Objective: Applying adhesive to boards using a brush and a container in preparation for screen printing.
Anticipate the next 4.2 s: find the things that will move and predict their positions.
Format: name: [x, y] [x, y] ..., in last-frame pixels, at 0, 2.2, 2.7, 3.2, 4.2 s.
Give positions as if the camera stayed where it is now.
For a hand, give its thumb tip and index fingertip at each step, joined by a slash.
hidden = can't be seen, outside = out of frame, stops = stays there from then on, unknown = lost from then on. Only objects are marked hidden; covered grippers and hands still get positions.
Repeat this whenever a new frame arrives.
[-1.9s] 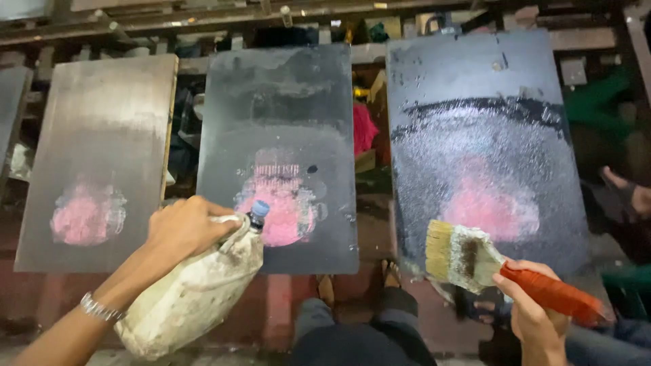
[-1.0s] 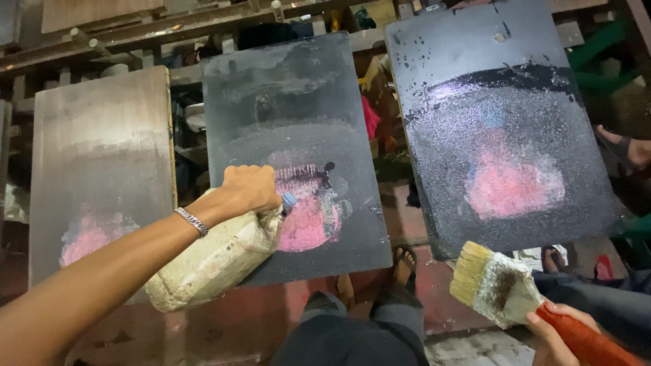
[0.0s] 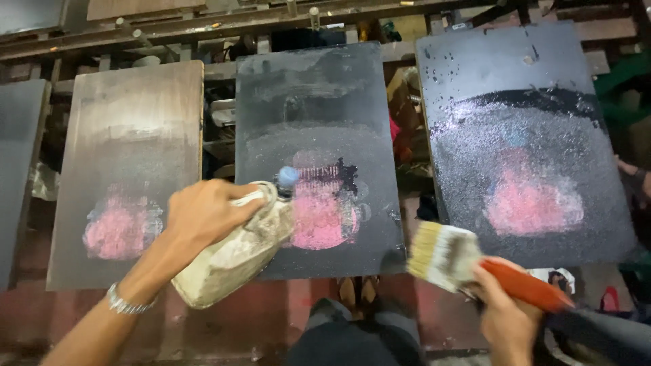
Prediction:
dirty white plastic jug with blue cap: [236, 249] [87, 240] [73, 240] [52, 239] [40, 242]
wide paintbrush with orange handle: [475, 269] [310, 121] [322, 118] [257, 165] [255, 248]
left hand: [264, 196]/[256, 192] [48, 241]/[38, 239] unknown
right hand: [477, 266]/[489, 261] [295, 123]/[301, 125] [315, 115]/[332, 114] [266, 180]/[250, 170] [250, 250]/[258, 247]

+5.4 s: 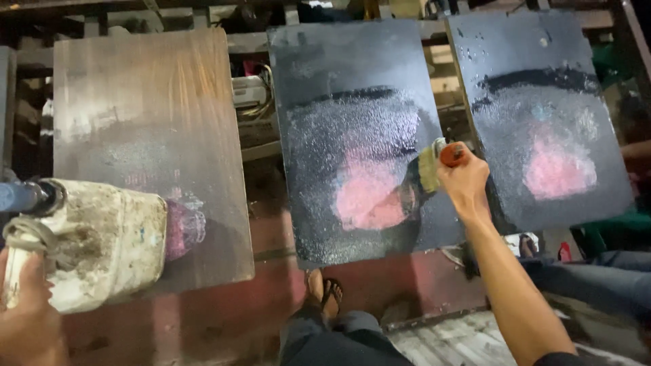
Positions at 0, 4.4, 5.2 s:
wide paintbrush with orange handle: [440, 161] [310, 224] [328, 190]
left hand: [32, 258]/[14, 248] [35, 260]/outside unknown
right hand: [434, 154]/[440, 161] [311, 233]/[304, 221] [320, 203]/[322, 193]

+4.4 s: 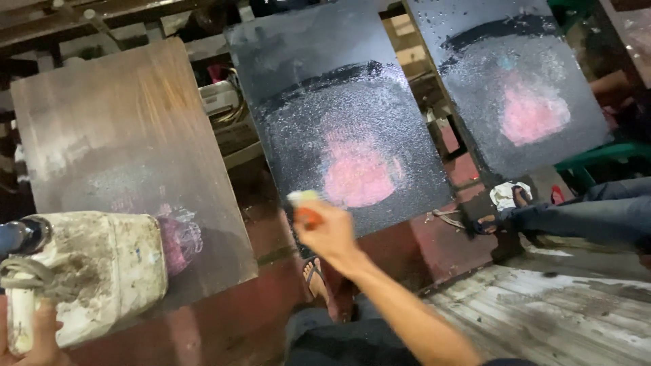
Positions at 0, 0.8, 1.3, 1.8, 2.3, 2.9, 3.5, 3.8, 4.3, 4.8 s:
dirty white plastic jug with blue cap: [86, 274] hidden hidden hidden [533, 98] [538, 90] [546, 89] [549, 98] [361, 179] [298, 207]
wide paintbrush with orange handle: [306, 209] [318, 174] [456, 164] [585, 204] [638, 214] [631, 219] [625, 207] [623, 191] [550, 198] [526, 207]
right hand: [309, 218]/[300, 208] [312, 188]/[312, 177] [442, 172]/[448, 160] [584, 203]/[588, 198] [632, 217]/[640, 215] [625, 220]/[630, 218] [624, 211]/[628, 209] [622, 193]/[629, 191] [553, 200]/[562, 196] [527, 207]/[536, 204]

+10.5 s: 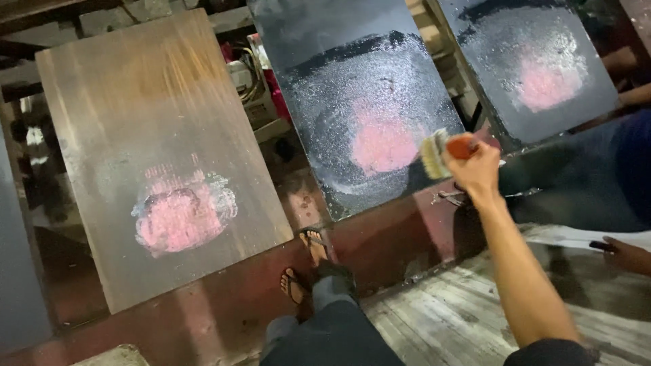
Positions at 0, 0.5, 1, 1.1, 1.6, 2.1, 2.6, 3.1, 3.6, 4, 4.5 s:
dirty white plastic jug with blue cap: hidden hidden hidden outside [15, 276] [35, 241] [46, 227] [43, 229] outside outside outside
wide paintbrush with orange handle: [448, 151] [341, 199] [464, 149] [434, 150] [267, 217] [277, 233] [274, 218] [260, 213] [236, 222] [158, 281] [150, 298]
right hand: [433, 153]/[440, 149] [337, 210]/[337, 199] [458, 143]/[467, 138] [433, 146]/[443, 144] [267, 218]/[274, 212] [276, 230]/[285, 227] [271, 218]/[279, 214] [260, 210]/[266, 208] [235, 217]/[242, 213] [158, 278]/[167, 274] [149, 303]/[159, 297]

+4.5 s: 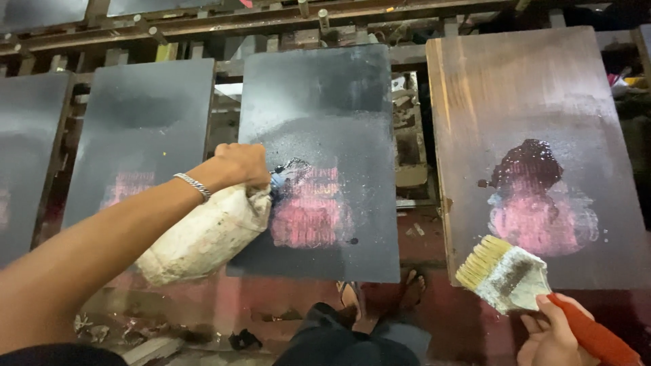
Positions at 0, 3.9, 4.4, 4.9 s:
wide paintbrush with orange handle: [539, 295] [573, 230] [482, 258] [650, 226]
right hand: [541, 299]/[556, 299] [556, 231]/[565, 222] [471, 270]/[476, 262] [631, 215]/[646, 220]

